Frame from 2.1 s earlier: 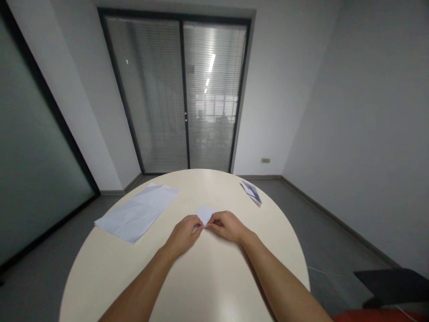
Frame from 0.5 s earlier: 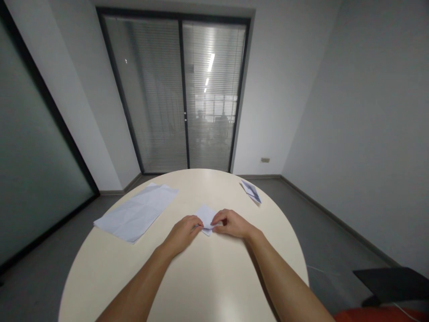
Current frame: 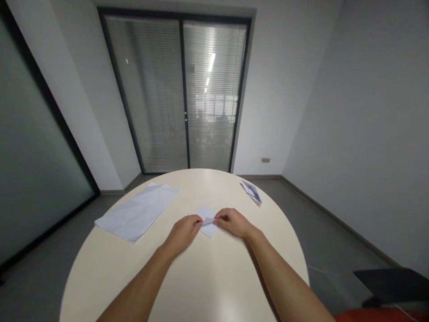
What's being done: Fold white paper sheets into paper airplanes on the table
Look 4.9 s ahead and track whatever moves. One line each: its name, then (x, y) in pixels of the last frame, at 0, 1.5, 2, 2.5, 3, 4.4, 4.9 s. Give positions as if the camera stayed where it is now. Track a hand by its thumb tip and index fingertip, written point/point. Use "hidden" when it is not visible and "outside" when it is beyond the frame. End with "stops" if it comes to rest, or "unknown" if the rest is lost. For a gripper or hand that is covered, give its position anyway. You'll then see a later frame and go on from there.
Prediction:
left hand: (201, 223)/(204, 225) (197, 223)/(202, 221) (199, 228)/(208, 224) (207, 230)/(209, 225) (208, 230)/(208, 225) (202, 228)/(204, 222) (202, 227)/(204, 220)

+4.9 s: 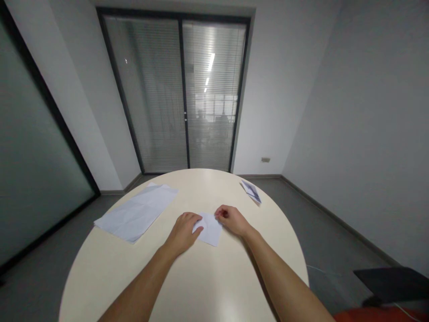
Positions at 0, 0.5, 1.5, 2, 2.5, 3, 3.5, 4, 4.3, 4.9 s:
small folded white paper: (208, 229) (208, 235) (204, 213) (204, 221) (204, 223) (206, 224) (208, 223) (208, 219) stops
left hand: (201, 227)/(203, 220) (202, 229)/(206, 216) (192, 212)/(196, 210) (190, 223)/(196, 221) (196, 226)/(201, 222) (199, 226)/(203, 223) (202, 231)/(204, 227) (200, 225)/(203, 227) (199, 224)/(201, 224) (196, 225)/(201, 214)
right hand: (217, 217)/(215, 216) (210, 219)/(209, 217) (216, 209)/(212, 208) (217, 224)/(209, 223) (212, 235)/(206, 230) (212, 241)/(206, 221) (217, 227)/(210, 219) (220, 219)/(214, 215) (220, 218)/(215, 214) (220, 218)/(214, 211)

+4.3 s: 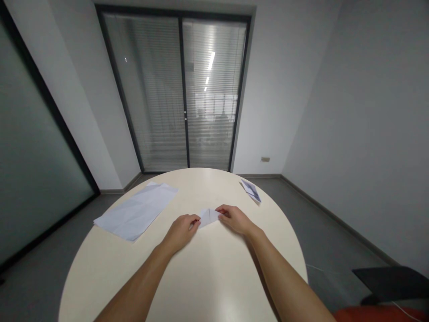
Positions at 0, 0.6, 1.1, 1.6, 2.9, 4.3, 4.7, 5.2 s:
left hand: (199, 223)/(202, 223) (196, 224)/(201, 212) (197, 224)/(204, 218) (199, 225)/(206, 222) (202, 228)/(205, 217) (200, 226)/(200, 216) stops
right hand: (220, 217)/(215, 212) (221, 217)/(215, 210) (220, 217)/(211, 214) (214, 223)/(207, 218) (211, 226)/(208, 224) (215, 220)/(211, 220) (217, 219)/(214, 222) (217, 219)/(212, 216)

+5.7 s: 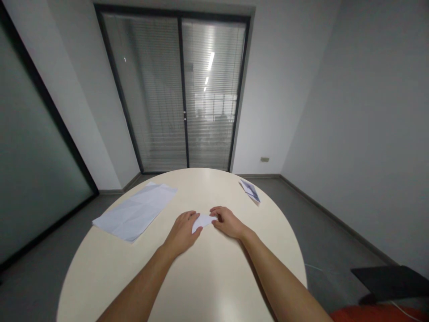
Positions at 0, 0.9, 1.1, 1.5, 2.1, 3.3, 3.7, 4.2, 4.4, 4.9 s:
small folded white paper: (204, 221) (202, 211) (202, 212) (202, 219) (203, 217) (203, 213) (201, 214) (199, 214) (199, 214) (204, 220)
left hand: (199, 227)/(201, 215) (195, 217)/(200, 217) (195, 217)/(199, 216) (196, 218)/(200, 217) (198, 220)/(201, 216) (196, 213)/(195, 210) (199, 215)/(197, 209) (199, 215)/(196, 205) (198, 214)/(196, 205) (196, 216)/(201, 209)
right hand: (214, 222)/(210, 217) (211, 218)/(210, 219) (211, 219)/(210, 219) (212, 224)/(210, 224) (210, 226)/(207, 219) (210, 224)/(206, 206) (207, 223)/(205, 213) (206, 222)/(204, 216) (206, 220)/(204, 214) (211, 214)/(206, 209)

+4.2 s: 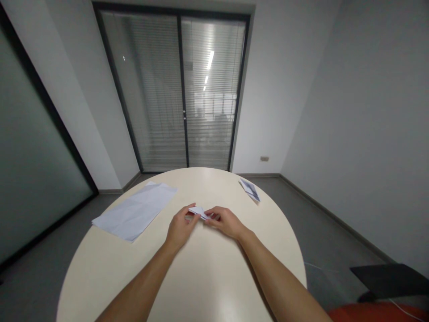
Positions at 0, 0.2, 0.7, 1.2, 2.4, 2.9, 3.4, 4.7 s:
small folded white paper: (199, 213) (199, 213) (204, 219) (205, 220) (207, 222) (207, 223) (206, 220) (203, 218)
left hand: (198, 214)/(196, 204) (198, 213)/(195, 204) (196, 215)/(201, 208) (198, 223)/(206, 217) (200, 233)/(212, 233) (204, 232)/(212, 232) (202, 228)/(207, 225) (201, 226)/(205, 223)
right hand: (205, 222)/(204, 215) (206, 219)/(204, 213) (211, 214)/(206, 209) (215, 215)/(208, 211) (213, 220)/(206, 214) (211, 220)/(205, 214) (210, 227)/(205, 217) (210, 226)/(204, 224)

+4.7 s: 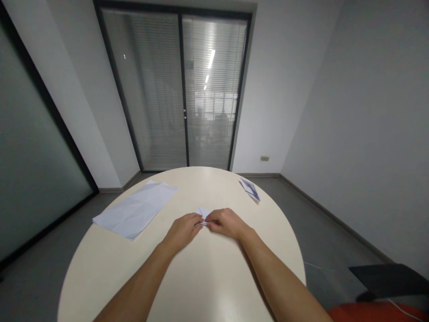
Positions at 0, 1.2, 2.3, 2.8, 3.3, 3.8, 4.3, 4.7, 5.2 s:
left hand: (201, 225)/(205, 222) (201, 228)/(205, 229) (199, 223)/(200, 217) (199, 220)/(201, 209) (197, 218)/(200, 210) (193, 216)/(197, 216) (196, 220)/(198, 216) (198, 218)/(199, 215) (198, 217)/(201, 219)
right hand: (210, 225)/(204, 223) (209, 230)/(206, 224) (209, 230)/(206, 222) (212, 219)/(203, 213) (213, 210)/(207, 204) (210, 225)/(205, 216) (210, 228)/(205, 217) (210, 217)/(205, 211) (211, 214)/(206, 210)

